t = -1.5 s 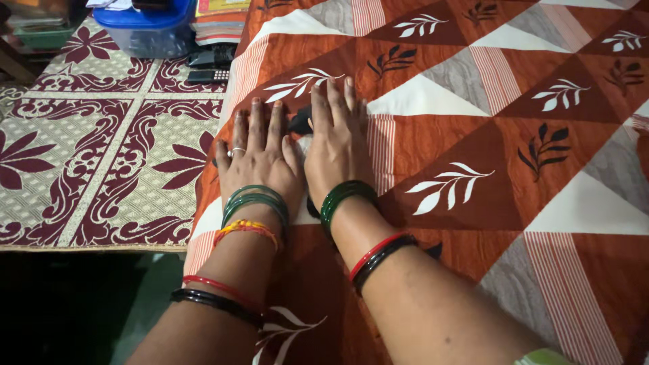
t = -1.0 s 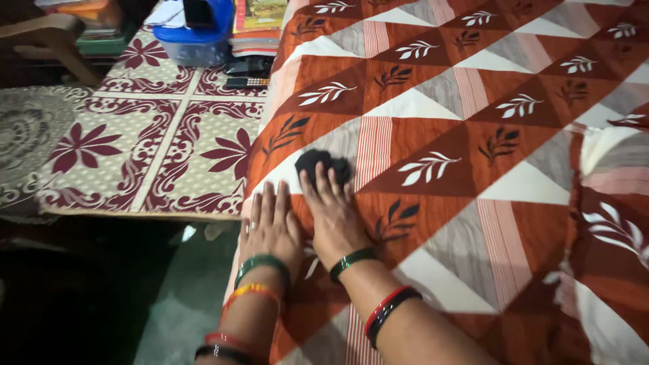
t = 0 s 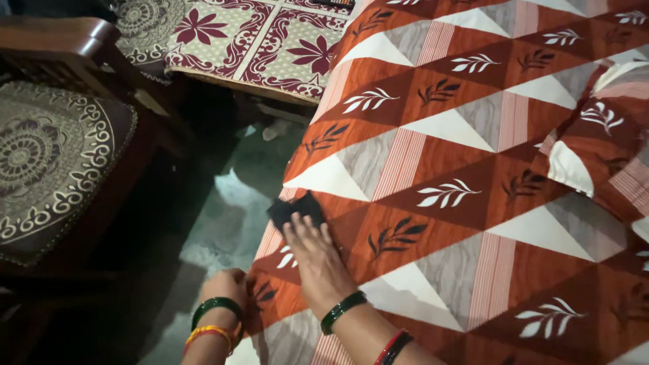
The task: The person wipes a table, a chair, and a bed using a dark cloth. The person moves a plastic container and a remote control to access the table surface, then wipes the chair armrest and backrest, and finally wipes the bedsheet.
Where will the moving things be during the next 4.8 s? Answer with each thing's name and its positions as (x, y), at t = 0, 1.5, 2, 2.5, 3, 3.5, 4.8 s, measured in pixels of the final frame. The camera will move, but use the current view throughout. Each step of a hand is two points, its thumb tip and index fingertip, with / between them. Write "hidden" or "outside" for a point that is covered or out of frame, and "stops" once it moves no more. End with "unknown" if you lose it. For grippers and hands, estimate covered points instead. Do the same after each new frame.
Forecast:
dark cloth: (295, 214) (586, 211) outside outside outside (613, 220) (576, 205)
red leaf-patterned pillow: (606, 142) (606, 142) outside outside outside outside (547, 248)
left hand: (252, 275)/(246, 279) (531, 200)/(515, 198) (584, 149)/(542, 129) (629, 130)/(553, 134) (611, 186)/(565, 173) (510, 228)/(473, 226) (549, 239)/(547, 187)
right hand: (311, 256)/(292, 221) (608, 219)/(590, 190) outside outside outside (607, 265)/(605, 213) (590, 260)/(576, 216)

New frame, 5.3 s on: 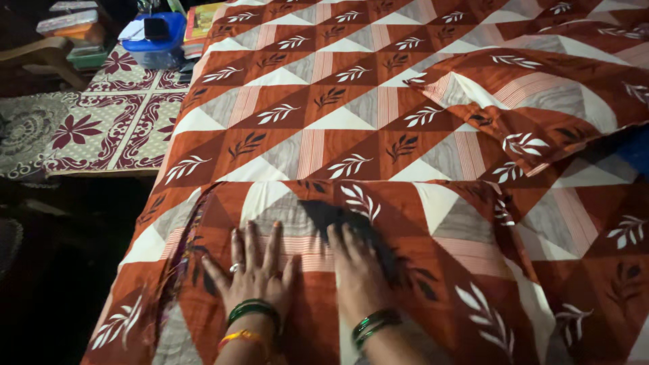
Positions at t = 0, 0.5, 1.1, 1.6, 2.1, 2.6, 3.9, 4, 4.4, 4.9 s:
dark cloth: (345, 225) (420, 215) (431, 200) (368, 204) (337, 190) (465, 209) (364, 299) (400, 297) (377, 300) (454, 304)
left hand: (295, 258)/(276, 222) (299, 254)/(301, 218) (317, 235)/(315, 202) (321, 232)/(312, 196) (321, 232)/(311, 196) (319, 233)/(308, 196) (322, 308)/(321, 263) (324, 306)/(320, 263) (328, 305)/(315, 265) (331, 306)/(320, 263)
right hand: (351, 258)/(338, 223) (433, 237)/(430, 206) (448, 224)/(433, 200) (408, 218)/(376, 203) (351, 208)/(343, 196) (480, 215)/(462, 200) (394, 329)/(367, 303) (441, 322)/(400, 298) (386, 335)/(358, 304) (488, 342)/(466, 314)

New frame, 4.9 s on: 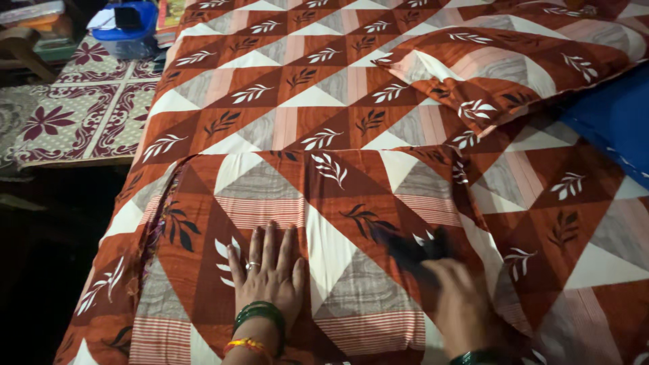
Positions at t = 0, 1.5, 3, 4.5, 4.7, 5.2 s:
dark cloth: (416, 255) (281, 237) (238, 166) (272, 230) (206, 275) (239, 330)
red leaf-patterned pillow: (316, 259) (316, 259) (344, 238) (337, 257) (347, 263) (319, 284)
left hand: (300, 262)/(288, 223) (211, 246)/(161, 219) (206, 180)/(201, 187) (200, 273)/(194, 267) (193, 290)/(189, 284) (181, 356)/(162, 307)
right hand: (446, 287)/(426, 263) (286, 277)/(278, 231) (239, 190)/(236, 168) (277, 260)/(276, 228) (236, 331)/(206, 292) outside/(248, 342)

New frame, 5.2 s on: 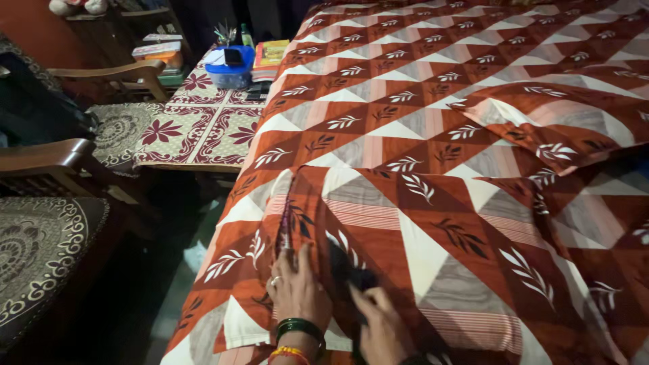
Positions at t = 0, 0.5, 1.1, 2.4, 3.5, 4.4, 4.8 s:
dark cloth: (348, 276) (406, 311) (435, 272) (449, 132) (343, 138) (265, 187) (285, 198)
red leaf-patterned pillow: (406, 262) (406, 262) (421, 224) (410, 169) (410, 169) (409, 205) (407, 208)
left hand: (313, 282)/(307, 243) (396, 323)/(403, 254) (421, 268)/(412, 216) (388, 187)/(378, 157) (304, 167)/(291, 178) (257, 212)/(264, 223) (271, 234)/(269, 239)
right hand: (373, 323)/(356, 285) (424, 306)/(435, 310) (457, 260)/(446, 281) (451, 149)/(458, 135) (349, 158)/(341, 143) (294, 200)/(280, 192) (298, 223)/(285, 205)

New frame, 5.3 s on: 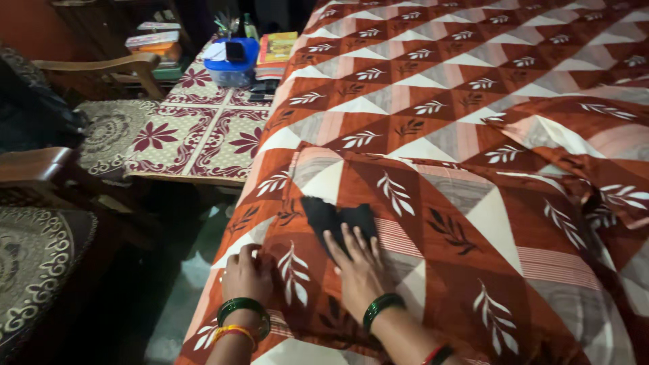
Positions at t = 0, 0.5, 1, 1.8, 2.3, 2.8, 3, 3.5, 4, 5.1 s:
dark cloth: (337, 221) (436, 227) (476, 212) (552, 202) (552, 191) (576, 253) (576, 282) (492, 263) (500, 240) (390, 221)
red leaf-patterned pillow: (421, 259) (414, 240) stops
left hand: (270, 261)/(259, 247) (367, 247)/(350, 210) (459, 246)/(453, 210) (488, 228)/(493, 197) (496, 231)/(500, 196) (494, 251)/(487, 213) (491, 266)/(481, 227) (455, 314)/(455, 269) (432, 292)/(422, 248) (368, 240)/(364, 212)
right hand: (343, 265)/(324, 226) (470, 270)/(443, 242) (504, 257)/(486, 226) (570, 237)/(571, 201) (539, 230)/(546, 193) (562, 286)/(565, 262) (561, 319)/(567, 293) (483, 316)/(479, 269) (489, 285)/(498, 249) (420, 259)/(421, 226)

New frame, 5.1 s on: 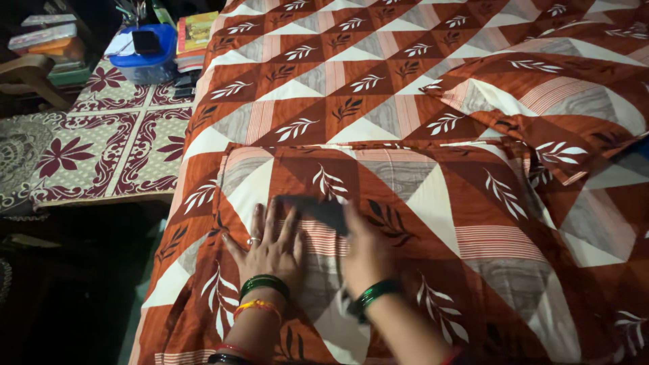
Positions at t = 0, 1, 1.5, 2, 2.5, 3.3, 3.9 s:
dark cloth: (319, 213) (352, 173) (299, 164) (242, 184) (210, 279) (280, 213) (460, 193)
left hand: (298, 237)/(292, 208) (249, 212)/(232, 193) (228, 222)/(223, 235) (221, 228)/(220, 238) (183, 276)/(186, 281) (286, 249)/(265, 217) (367, 229)/(350, 191)
right hand: (354, 248)/(353, 213) (352, 209)/(356, 178) (318, 189)/(313, 154) (264, 207)/(239, 189) (230, 315)/(197, 299) (316, 262)/(289, 229) (477, 247)/(462, 203)

